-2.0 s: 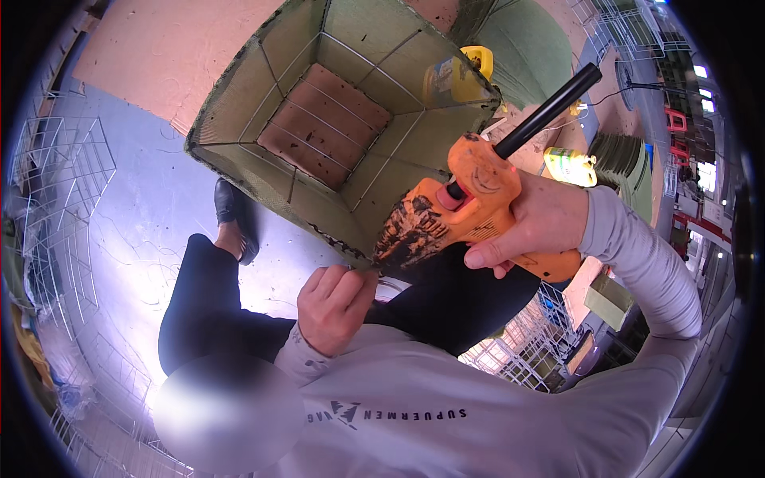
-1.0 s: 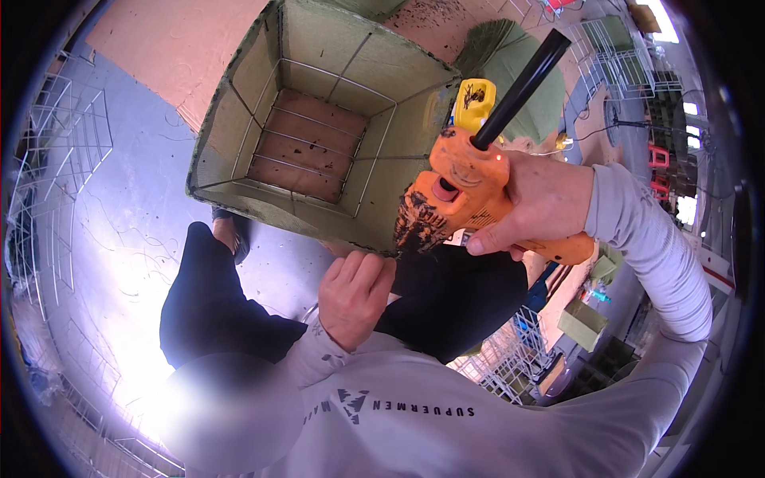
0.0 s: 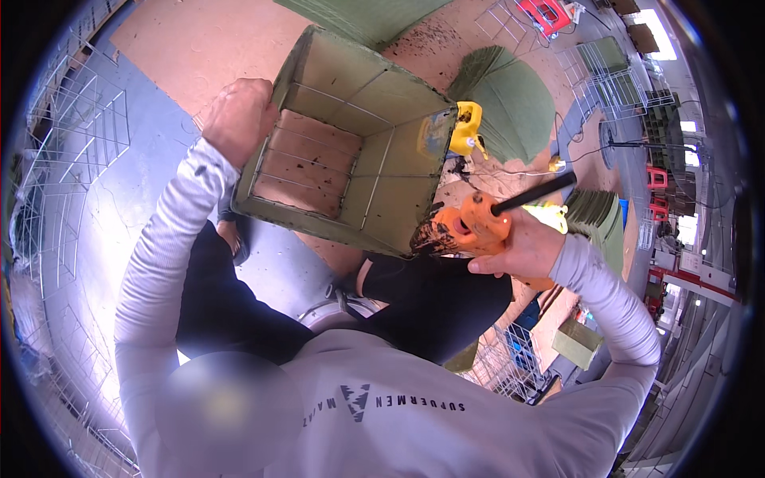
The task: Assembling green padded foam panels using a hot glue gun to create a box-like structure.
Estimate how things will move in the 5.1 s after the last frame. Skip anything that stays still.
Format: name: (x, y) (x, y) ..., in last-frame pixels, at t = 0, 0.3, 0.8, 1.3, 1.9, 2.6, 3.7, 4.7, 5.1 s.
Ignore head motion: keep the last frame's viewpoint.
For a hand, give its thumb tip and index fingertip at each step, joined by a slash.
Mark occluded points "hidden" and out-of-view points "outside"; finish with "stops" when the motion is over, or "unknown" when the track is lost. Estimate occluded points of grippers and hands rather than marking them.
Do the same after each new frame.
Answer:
green fabric-covered wire box: (344, 143) (358, 159) (330, 173) (323, 172) (318, 174) (332, 187) (332, 183) (288, 124) (286, 107)
orange hot glue gun: (472, 231) (490, 249) (494, 247) (497, 235) (499, 236) (497, 264) (497, 250) (473, 227) (457, 236)
left hand: (268, 104)/(258, 102) (290, 135)/(274, 137) (300, 174)/(286, 184) (308, 178)/(291, 185) (309, 180)/(291, 190) (289, 212)/(286, 222) (282, 199)/(276, 199) (216, 66)/(211, 63) (216, 51)/(215, 45)
right hand: (476, 269)/(470, 241) (487, 283)/(492, 257) (492, 275)/(503, 260) (491, 265)/(506, 249) (496, 264)/(506, 253) (496, 292)/(503, 282) (507, 277)/(507, 268) (468, 237)/(463, 227) (450, 243)/(445, 235)

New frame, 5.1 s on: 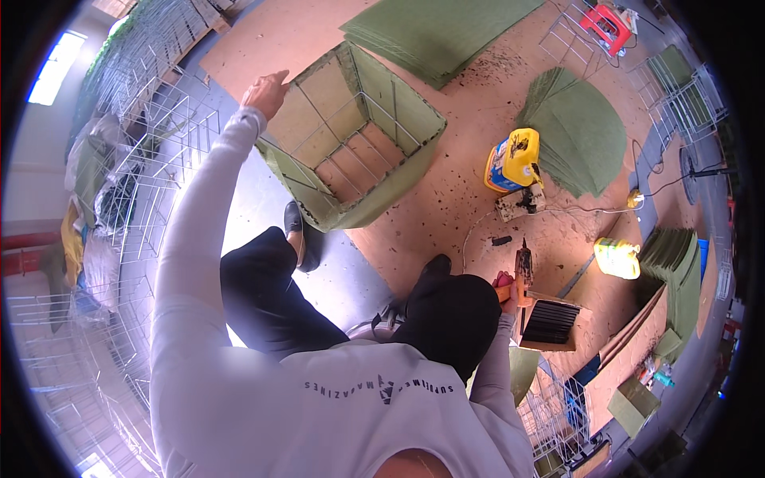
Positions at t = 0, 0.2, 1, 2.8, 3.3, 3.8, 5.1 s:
green fabric-covered wire box: (350, 135) (355, 137) (344, 135) (369, 131) stops
orange hot glue gun: (521, 275) (527, 270) (411, 178) (485, 285) (485, 285) (485, 285) hidden
left hand: (286, 87)/(286, 81) (299, 128)/(299, 128) (328, 225)/(328, 221) (254, 217)/(255, 213) (294, 210)/(291, 202) (235, 131)/(204, 80) (203, 222)/(214, 186)
right hand: (515, 282)/(512, 273) (521, 279)/(517, 271) (429, 200)/(421, 185) (510, 162)/(507, 170) (561, 163)/(550, 163) (204, 354)/(158, 180) (415, 91)/(399, 86)

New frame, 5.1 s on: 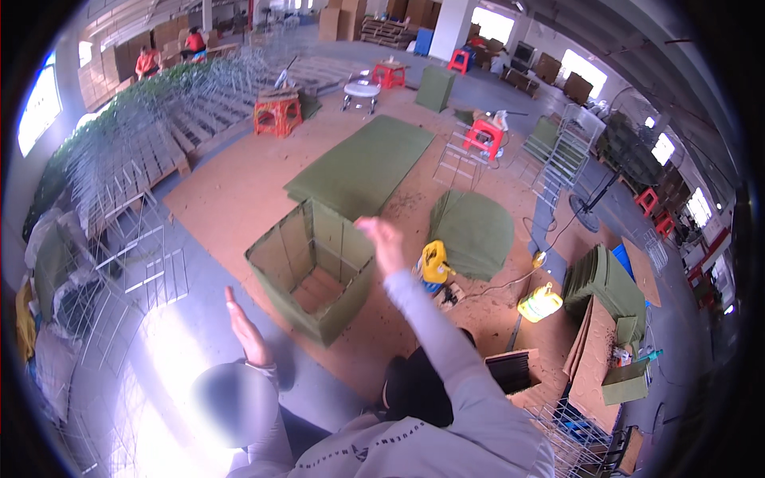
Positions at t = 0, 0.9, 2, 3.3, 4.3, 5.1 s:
left hand: (230, 306)/(230, 287) (260, 301)/(262, 299) (308, 328)/(309, 324) (318, 324)/(319, 323) (340, 340)/(345, 325) (320, 311)/(327, 304)
right hand: (371, 222)/(359, 221) (393, 256)/(391, 251) (324, 322)/(319, 318) (335, 309)/(336, 302) (362, 329)/(352, 322) (362, 322)/(358, 312)

